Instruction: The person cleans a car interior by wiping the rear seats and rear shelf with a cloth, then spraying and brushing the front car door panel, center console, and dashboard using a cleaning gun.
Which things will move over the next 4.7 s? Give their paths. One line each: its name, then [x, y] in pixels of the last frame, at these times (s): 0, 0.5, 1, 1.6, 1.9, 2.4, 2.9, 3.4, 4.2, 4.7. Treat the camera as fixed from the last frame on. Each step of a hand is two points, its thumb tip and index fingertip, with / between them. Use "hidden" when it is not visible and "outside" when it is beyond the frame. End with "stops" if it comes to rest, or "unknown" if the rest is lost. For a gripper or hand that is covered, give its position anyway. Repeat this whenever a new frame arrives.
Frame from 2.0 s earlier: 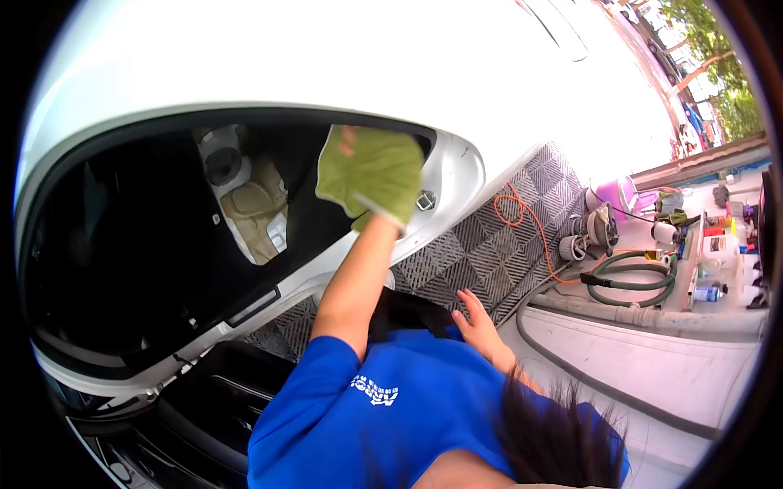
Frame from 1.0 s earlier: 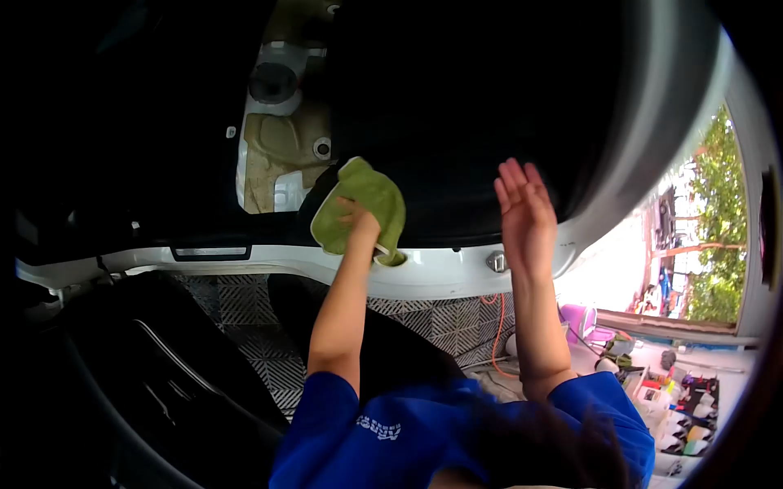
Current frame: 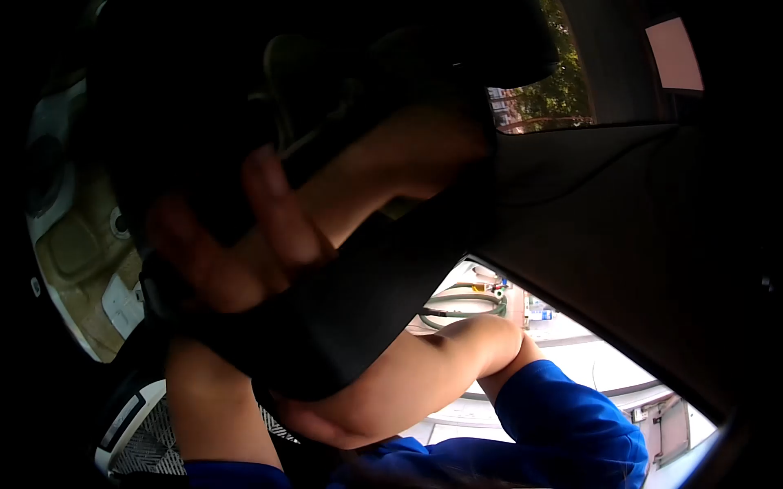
green microfiber cloth: [316, 92] [367, 66] [348, 128] [366, 136] [356, 72] [324, 31] [318, 51] [133, 134] [134, 233] [278, 132]
black seat belt: [336, 324] [273, 259] [240, 278] [303, 322] [283, 269] [301, 265] [300, 292] [282, 315] [292, 353] [296, 355]
left hand: [398, 177]/[410, 135] [495, 159]/[487, 155] [412, 178]/[421, 156] [434, 161]/[443, 131] [429, 138]/[431, 114] [438, 51]/[424, 52] [443, 101]/[444, 78] [161, 93]/[151, 68] [121, 208]/[117, 202] [329, 191]/[324, 138]
right hand: [241, 401]/[249, 375] [209, 343]/[207, 289] [204, 343]/[193, 252] [197, 341]/[143, 209] [233, 275]/[126, 186] [332, 211]/[140, 151] [379, 190]/[143, 127] [300, 225]/[121, 185] [212, 389]/[115, 309] [187, 343]/[116, 314]

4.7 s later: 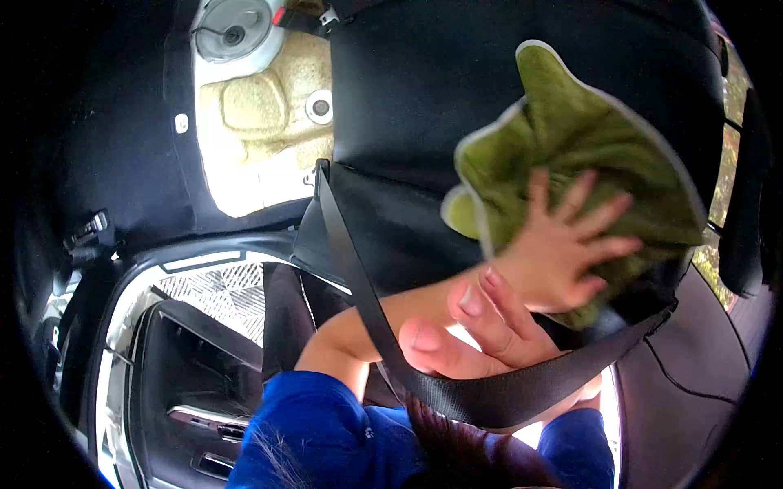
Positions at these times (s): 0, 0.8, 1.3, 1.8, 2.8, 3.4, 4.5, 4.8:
green microfiber cloth: [575, 171] [506, 252] [364, 198] [295, 259] [337, 107] [601, 34] outside outside
black seat belt: [489, 401] [543, 190] [528, 200] [515, 231] [493, 243] stops
left hand: [584, 262]/[613, 218] [550, 328]/[578, 277] [442, 256]/[436, 226] [276, 249]/[287, 239] [336, 96]/[331, 82] [647, 121]/[648, 94] [648, 66]/[633, 29] [457, 21]/outside
right hand: [420, 367]/[373, 344] [573, 276]/[562, 189] [540, 212]/[542, 161] [526, 304]/[539, 219] [559, 187]/[584, 102] unknown

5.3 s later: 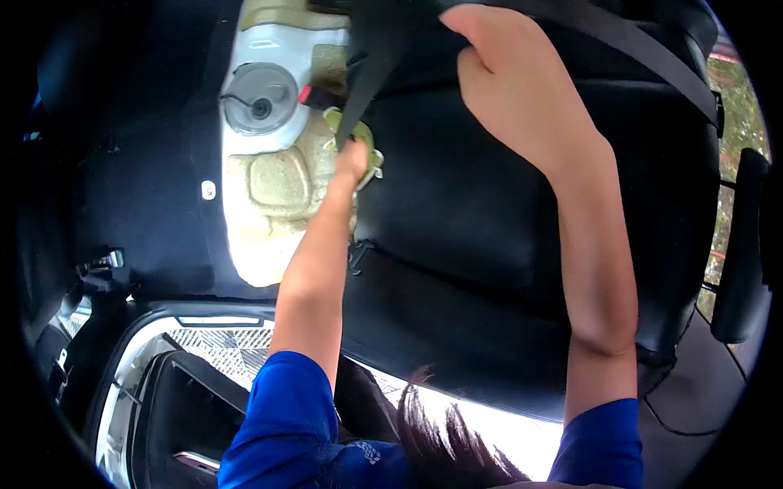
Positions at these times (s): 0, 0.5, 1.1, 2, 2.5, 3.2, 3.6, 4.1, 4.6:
green microfiber cloth: [357, 147] [319, 235] [446, 116] hidden hidden outside outside outside outside
black seat belt: [514, 6] [548, 117] stops
left hand: [357, 136]/[357, 141] [298, 203]/[310, 179] [207, 88]/[188, 98] [206, 100]/[188, 101] stops
right hand: [462, 50]/[446, 34] [355, 137]/[386, 159] [553, 156]/[516, 110] unknown

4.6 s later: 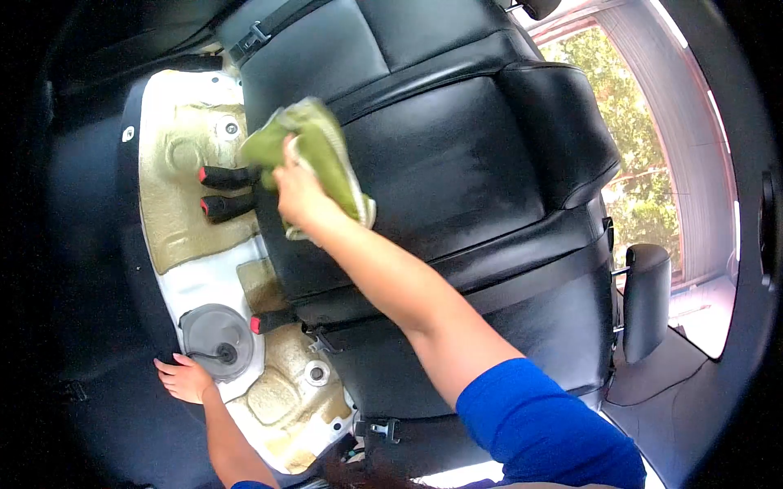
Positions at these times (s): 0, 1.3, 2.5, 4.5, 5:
green microfiber cloth: [311, 165] [264, 192] [335, 250] [593, 173] [548, 376]
right hand: [289, 184]/[289, 176] [253, 231]/[251, 214] [320, 282]/[316, 259] [596, 182]/[596, 192] [617, 339]/[595, 329]

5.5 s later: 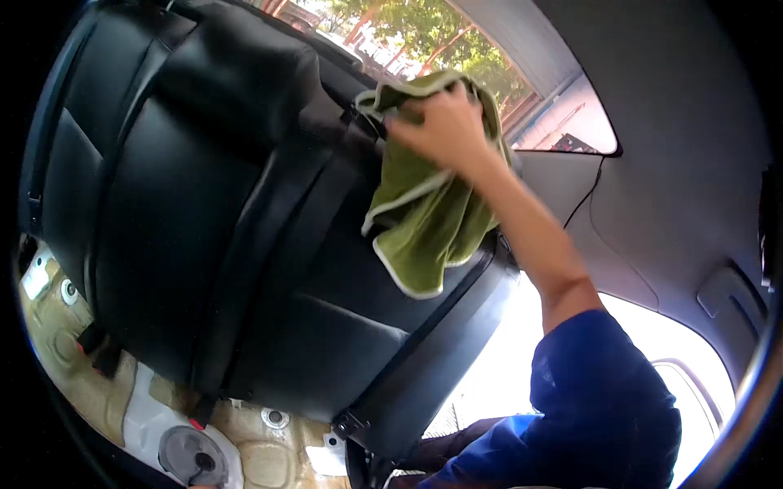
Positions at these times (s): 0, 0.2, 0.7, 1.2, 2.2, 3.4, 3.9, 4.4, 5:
green microfiber cloth: [431, 183] [431, 144] [437, 240] [439, 203] [428, 252] [345, 178] [347, 181] [353, 187] [445, 271]
right hand: [391, 123]/[416, 111] [421, 73]/[424, 90] [489, 157]/[501, 133] [426, 186]/[437, 141] [427, 210]/[439, 195] [329, 87]/[331, 96] [338, 102]/[350, 106] [334, 111]/[337, 89] [465, 260]/[462, 242]

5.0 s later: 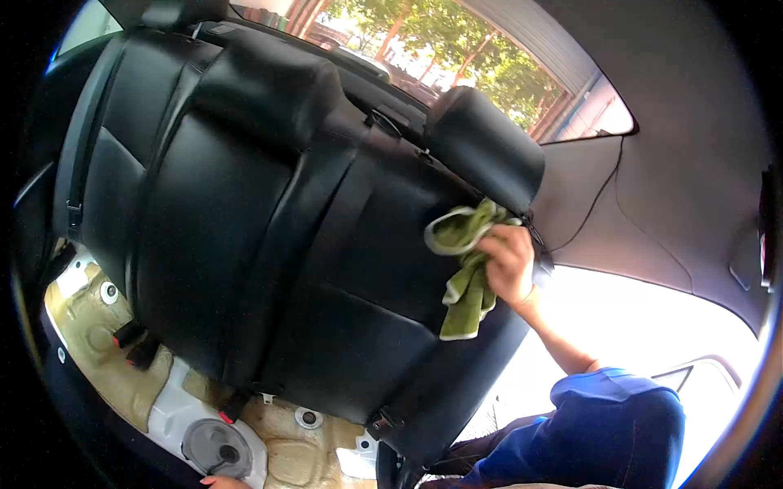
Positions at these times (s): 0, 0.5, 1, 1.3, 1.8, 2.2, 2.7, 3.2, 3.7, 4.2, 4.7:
green microfiber cloth: [471, 263] [290, 120] [302, 127] [326, 125] [351, 86] [298, 65] [368, 81] [361, 80] [379, 94] [405, 109] [456, 141]
left hand: [196, 476]/outside [197, 479]/outside [153, 243]/[136, 226] [281, 18]/[265, 41] [263, 30]/[253, 44] [256, 36]/[254, 47] [252, 35]/[247, 49] [341, 39]/[328, 39] [303, 56]/[287, 61] [297, 59]/[286, 65] [314, 58]/[297, 68]
right hand: [492, 252]/[486, 233] [291, 42]/[305, 49] [297, 53]/[299, 47] [304, 68]/[293, 72] [360, 72]/[356, 68] [322, 81]/[309, 81] [370, 84]/[366, 82] [340, 71]/[332, 67] [354, 70]/[351, 63] [387, 103]/[395, 104] [452, 143]/[457, 143]

